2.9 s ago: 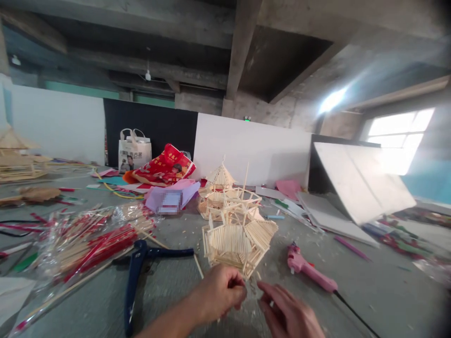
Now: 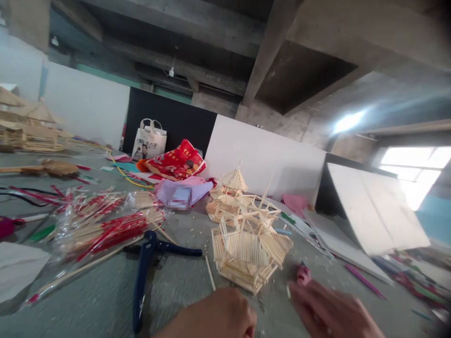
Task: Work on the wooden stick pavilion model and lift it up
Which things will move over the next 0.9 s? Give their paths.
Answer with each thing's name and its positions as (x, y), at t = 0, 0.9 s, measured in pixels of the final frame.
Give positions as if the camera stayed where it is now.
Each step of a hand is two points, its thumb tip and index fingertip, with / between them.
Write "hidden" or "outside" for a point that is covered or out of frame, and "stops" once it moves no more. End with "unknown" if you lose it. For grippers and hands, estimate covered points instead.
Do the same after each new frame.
right hand: (299, 308)/(289, 293) (278, 268)/(270, 263)

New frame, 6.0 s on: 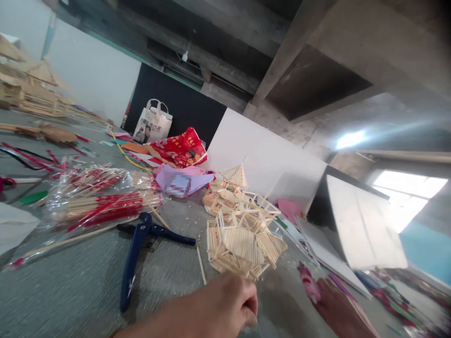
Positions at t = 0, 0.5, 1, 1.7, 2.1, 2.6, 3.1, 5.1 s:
pink hot glue gun: (312, 288) (303, 293) stops
left hand: (246, 319)/(249, 322) (264, 304)/(254, 290) (267, 294)/(253, 281) (274, 332)/(263, 306) (275, 327)/(265, 309) (268, 330)/(263, 319) (261, 255)/(251, 264) (219, 237)/(225, 235)

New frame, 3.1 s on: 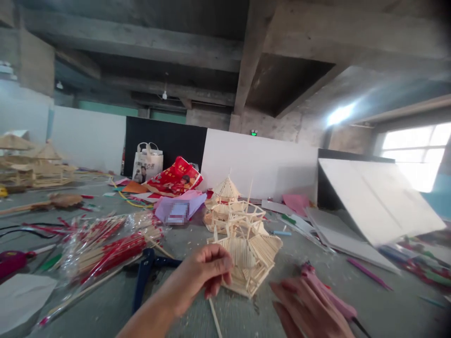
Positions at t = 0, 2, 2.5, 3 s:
left hand: (235, 259)/(232, 269) (217, 253)/(223, 249) (218, 265)/(225, 261) (229, 272)/(235, 268)
right hand: (280, 299)/(271, 281) (271, 251)/(267, 258) (276, 237)/(267, 242) unknown

